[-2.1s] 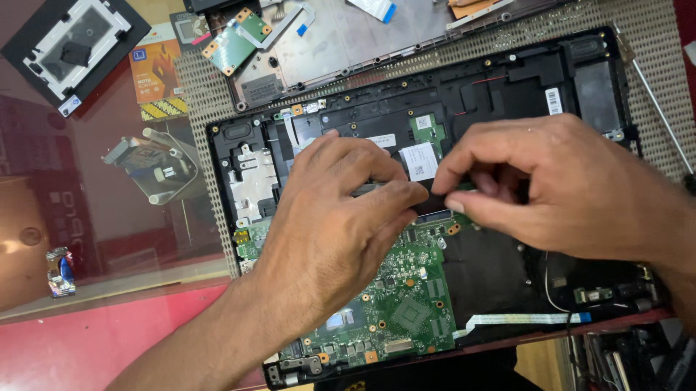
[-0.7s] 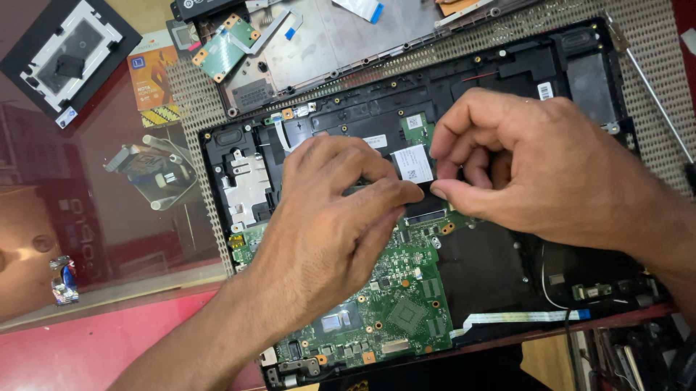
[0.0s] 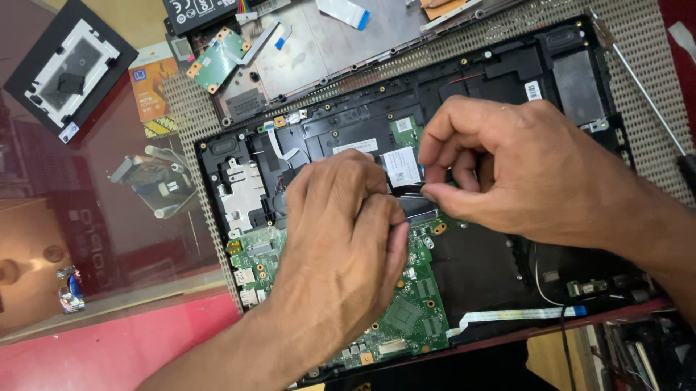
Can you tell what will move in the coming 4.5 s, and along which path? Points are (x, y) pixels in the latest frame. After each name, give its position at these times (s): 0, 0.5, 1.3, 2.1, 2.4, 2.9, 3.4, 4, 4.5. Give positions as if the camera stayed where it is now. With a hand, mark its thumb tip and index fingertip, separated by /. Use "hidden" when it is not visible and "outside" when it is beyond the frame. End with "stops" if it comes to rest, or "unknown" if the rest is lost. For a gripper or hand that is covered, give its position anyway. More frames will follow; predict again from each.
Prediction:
wide black ribbon cable with white label: (406, 184) (406, 179) (406, 166) (408, 186) stops
left hand: (396, 221)/(391, 214) (417, 231)/(426, 212) (442, 212)/(432, 218) (387, 235)/(389, 225) (394, 231)/(389, 232) (395, 226)/(390, 227) (226, 190)/(242, 148) (343, 237)/(383, 220) (309, 214)/(355, 182)
right hand: (433, 199)/(427, 174) (431, 198)/(430, 168) (443, 184)/(423, 161) (448, 227)/(448, 214) (441, 216)/(448, 212) (443, 215)/(447, 213) (456, 166)/(423, 163) (662, 23)/(597, 71) (547, 214)/(490, 193)

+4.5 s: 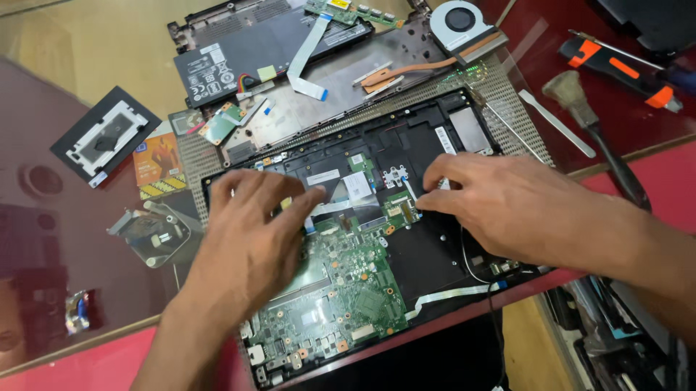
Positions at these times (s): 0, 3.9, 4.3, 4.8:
left hand: (290, 220)/(321, 189) outside (349, 357)/(325, 332) (433, 329)/(422, 302)
right hand: (462, 211)/(422, 202) (473, 197)/(456, 164) (555, 198)/(544, 184) (512, 304)/(513, 287)

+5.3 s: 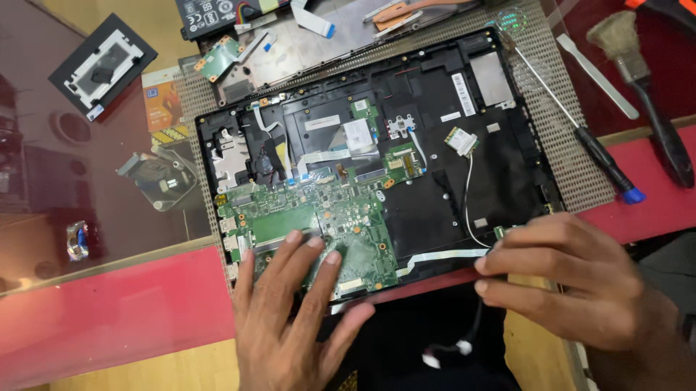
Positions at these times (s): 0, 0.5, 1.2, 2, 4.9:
black cable with white plug: (480, 304) (405, 270) (379, 255) hidden (444, 281)
left hand: (372, 304)/(338, 261) (328, 296)/(328, 268) (354, 264)/(359, 246) (367, 281)/(366, 261) (403, 288)/(410, 291)
right hand: (489, 290)/(481, 285) (453, 240)/(459, 241) (576, 178)/(562, 176) (409, 274)/(400, 258) outside

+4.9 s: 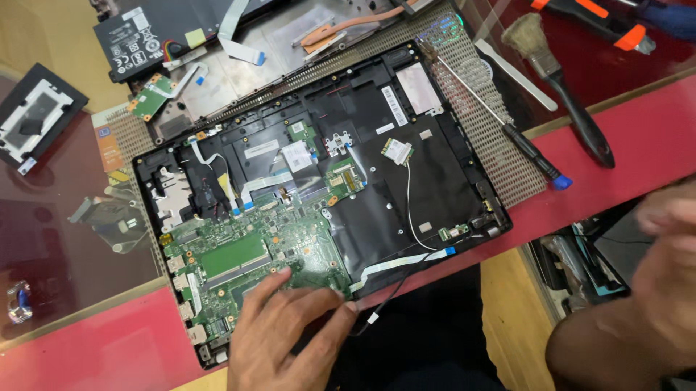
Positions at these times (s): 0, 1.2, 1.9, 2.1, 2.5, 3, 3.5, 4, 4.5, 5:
black cable with white plug: (394, 291) (365, 283) (332, 298) (340, 262) (342, 225) (357, 232) hidden hidden hidden hidden
left hand: (346, 307)/(351, 310) (325, 305)/(325, 307) (323, 329)/(294, 310) (226, 327)/(212, 316) (248, 308)/(225, 289) (278, 237)/(286, 237) (317, 321)/(286, 275) (324, 327)/(291, 285) (324, 323)/(301, 283) (343, 320)/(327, 289)
right hand: (683, 234)/(676, 240) (535, 172)/(535, 162) (355, 292)/(339, 279) (344, 260)/(334, 257) (340, 233)/(336, 218) (365, 243)/(350, 206) (404, 180)/(403, 164) (419, 186)/(392, 160) (458, 186)/(441, 149) (514, 196)/(520, 172)

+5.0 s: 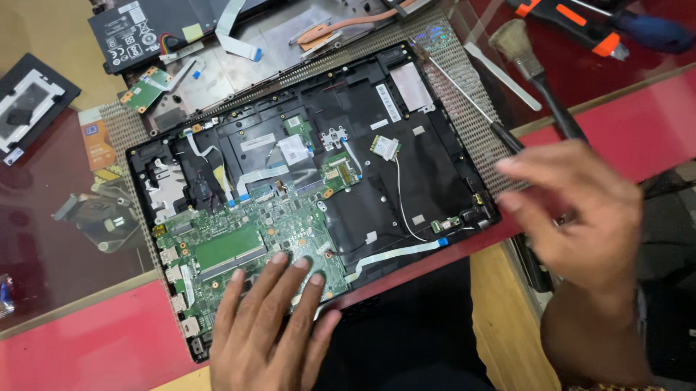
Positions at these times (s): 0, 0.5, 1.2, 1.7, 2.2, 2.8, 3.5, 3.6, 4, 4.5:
long white ribbon cable with blue tip: (397, 252) (397, 252) (397, 252) (397, 252) (397, 252) (405, 255) (402, 281) (401, 291) (386, 257) (347, 274)
black cable with white plug: hidden (365, 253) (394, 239) (391, 240) (388, 241) (385, 240) (371, 251) (365, 256) (368, 255) (374, 237)
left hand: (338, 310)/(323, 279) (346, 324)/(319, 327) (292, 307)/(286, 309) (350, 278)/(336, 271) (314, 271)/(308, 247) (400, 254)/(394, 246) (377, 271)/(395, 277) (369, 276)/(392, 286) (353, 272)/(382, 275) (325, 265)/(327, 287)
right hand: (501, 189)/(507, 166) (452, 259)/(451, 229) (447, 248)/(454, 239) (509, 187)/(529, 194) (517, 191)/(536, 192) (504, 194)/(518, 197) (423, 243)/(394, 216) (410, 237)/(399, 218) (399, 197)/(395, 190) (425, 247)/(386, 222)

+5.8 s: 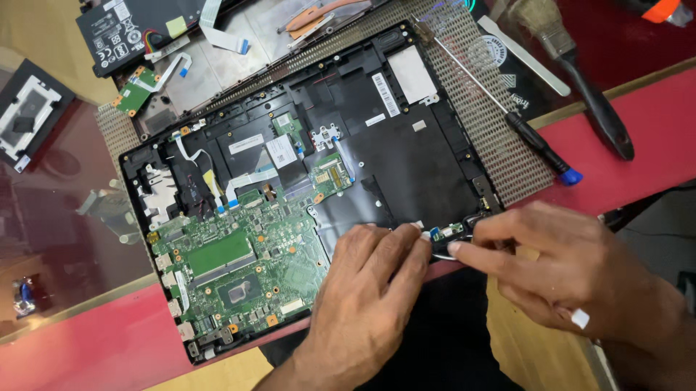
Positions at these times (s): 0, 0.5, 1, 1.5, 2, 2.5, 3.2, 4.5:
black-handled paintbrush: (570, 63) (570, 63) (570, 63) (570, 63) (570, 63) (570, 63) (570, 63) (650, 32)
long white ribbon cable with blue tip: (421, 229) (424, 225) (425, 225) (425, 227) (429, 227) (425, 233) (430, 231) (380, 261)
black cable with white plug: (563, 310) (566, 316) (565, 318) (552, 309) (534, 311) (535, 316) (563, 324) hidden
left hand: (422, 264)/(424, 239) (427, 260)/(429, 241) (430, 259)/(433, 242) (432, 258)/(433, 239) (424, 257)/(432, 239) (421, 255)/(425, 232) (426, 262)/(433, 231) (464, 309)/(463, 306)
right hand: (489, 261)/(458, 251) (493, 260)/(460, 253) (496, 250)/(462, 251) (492, 251)/(453, 239) (493, 248)/(448, 240) (490, 259)/(450, 246) (491, 264)/(459, 249) outside

